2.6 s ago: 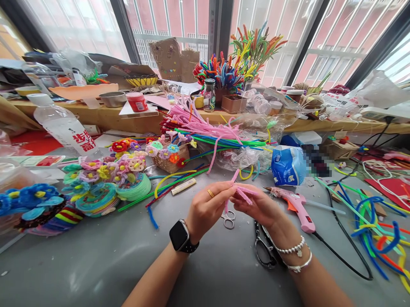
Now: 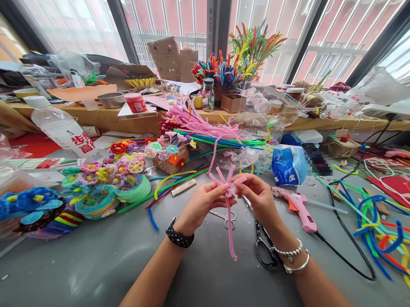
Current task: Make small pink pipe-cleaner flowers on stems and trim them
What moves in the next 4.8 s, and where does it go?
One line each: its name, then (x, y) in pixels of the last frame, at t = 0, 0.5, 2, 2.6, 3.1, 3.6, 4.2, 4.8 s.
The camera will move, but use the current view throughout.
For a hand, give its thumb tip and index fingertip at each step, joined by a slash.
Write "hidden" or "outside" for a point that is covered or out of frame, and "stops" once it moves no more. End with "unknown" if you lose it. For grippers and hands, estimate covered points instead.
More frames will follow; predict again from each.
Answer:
left hand: (229, 185)/(233, 192) (235, 190)/(234, 198) (226, 184)/(227, 190) (226, 183)/(226, 188) (226, 186)/(226, 189) (232, 197)/(229, 201) (230, 190)/(226, 196) (225, 185)/(223, 189)
right hand: (238, 186)/(237, 187) (237, 184)/(234, 185) (233, 193)/(224, 188) (233, 186)/(231, 183) (232, 187)/(230, 187) (234, 186)/(231, 194) (236, 187)/(235, 191) (234, 184)/(230, 183)

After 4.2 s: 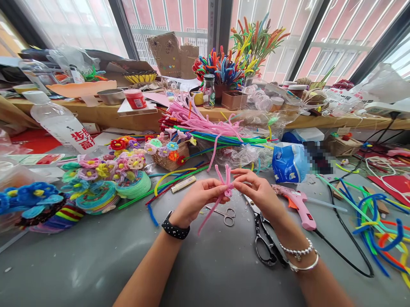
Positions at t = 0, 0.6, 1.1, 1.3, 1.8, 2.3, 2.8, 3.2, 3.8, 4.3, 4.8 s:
pink pipe-cleaner flower: (226, 189) (223, 183) (226, 187) (226, 185) (228, 181) (232, 181) (226, 186) (225, 186) (225, 181) (233, 182) (228, 183)
left hand: (229, 187)/(226, 193) (225, 183)/(223, 186) (229, 186)/(227, 190) (229, 184)/(227, 187) (226, 184)/(227, 187) (228, 186)/(229, 189) (228, 185)/(226, 191) (229, 184)/(227, 188) (224, 182)/(225, 185) (226, 188)/(231, 185) (229, 186)/(228, 190)
right hand: (235, 184)/(234, 188) (234, 182)/(229, 180) (238, 188)/(227, 187) (236, 185)/(230, 184) (231, 185)/(232, 186) (234, 184)/(233, 188) (234, 186)/(228, 183) (234, 187)/(228, 186) (231, 186)/(230, 187) stops

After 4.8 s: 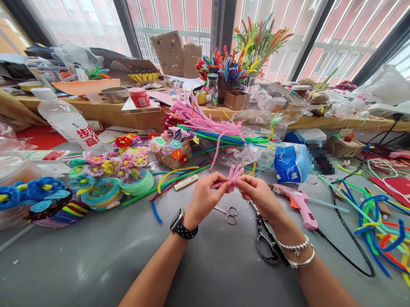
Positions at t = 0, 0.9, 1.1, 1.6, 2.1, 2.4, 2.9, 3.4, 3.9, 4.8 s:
left hand: (232, 184)/(231, 188) (231, 182)/(229, 185) (231, 180)/(228, 183) (232, 184)/(231, 185) (227, 176)/(227, 176) (228, 179)/(229, 182) (225, 179)/(226, 183) (230, 183)/(229, 185) (224, 178)/(224, 180) (224, 178)/(226, 179)
right hand: (236, 182)/(234, 187) (236, 181)/(235, 190) (235, 181)/(233, 190) (237, 181)/(237, 183) (236, 179)/(236, 179) (233, 180)/(230, 182) (234, 183)/(231, 184) (237, 180)/(236, 180) (237, 182)/(234, 183) (233, 186)/(232, 181)

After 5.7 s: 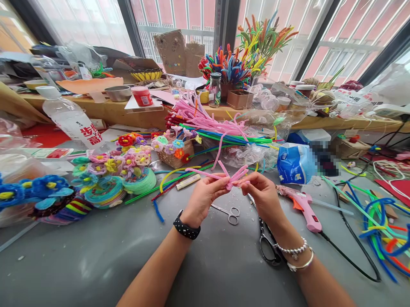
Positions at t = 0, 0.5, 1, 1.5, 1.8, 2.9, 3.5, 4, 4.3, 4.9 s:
pink pipe-cleaner flower: (230, 181) (232, 182) (233, 187) (230, 182) (231, 183) (229, 181) (228, 180) (228, 179) (228, 178) (237, 193)
left hand: (230, 179)/(228, 177) (233, 180)/(232, 178) (238, 190)/(239, 188) (230, 180)/(229, 179) (232, 181)/(230, 180) (229, 178)/(230, 181) (227, 176)/(228, 180) (229, 178)/(227, 178) (229, 178)/(226, 177) (244, 200)/(240, 193)
right hand: (240, 184)/(243, 186) (245, 181)/(247, 185) (247, 180)/(250, 184) (242, 184)/(245, 183) (239, 184)/(240, 185) (239, 188)/(229, 181) (239, 189)/(229, 180) (239, 188)/(229, 182) (240, 182)/(236, 180) (238, 185)/(240, 195)

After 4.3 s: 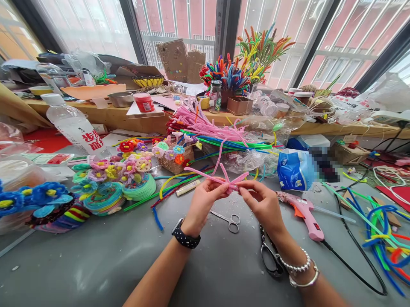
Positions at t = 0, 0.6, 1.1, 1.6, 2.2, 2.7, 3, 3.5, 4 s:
pink pipe-cleaner flower: (229, 185) (238, 200) (232, 188) (232, 186) (229, 184) (231, 186) stops
left hand: (230, 185)/(227, 184) (245, 208)/(241, 201) (232, 189)/(227, 182) (232, 189)/(228, 185) (229, 186)/(221, 182) stops
right hand: (241, 190)/(237, 187) (239, 193)/(242, 203) (237, 191)/(238, 194) (239, 189)/(238, 190) (235, 191)/(235, 192) (240, 187)/(240, 185) (238, 190)/(236, 187) (241, 189)/(239, 186) (240, 195)/(233, 190)

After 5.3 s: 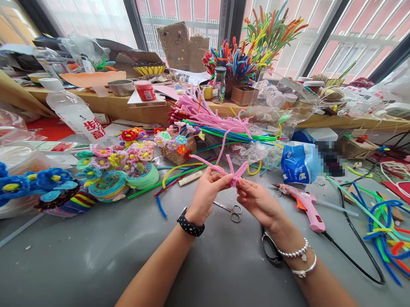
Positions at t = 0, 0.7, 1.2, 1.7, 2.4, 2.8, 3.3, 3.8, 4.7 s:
left hand: (234, 175)/(224, 173) (235, 178)/(225, 173) (230, 174)/(222, 172) (236, 176)/(222, 170) (230, 172)/(234, 178) (234, 175)/(238, 181) (234, 176)/(236, 182) (238, 176)/(237, 183) (234, 177)/(236, 178)
right hand: (239, 181)/(236, 184) (238, 184)/(234, 189) (244, 183)/(239, 177) (243, 183)/(240, 183) (243, 183)/(236, 177) (241, 181)/(241, 184) (245, 181)/(240, 177) (244, 185)/(238, 183) (247, 179)/(243, 182)

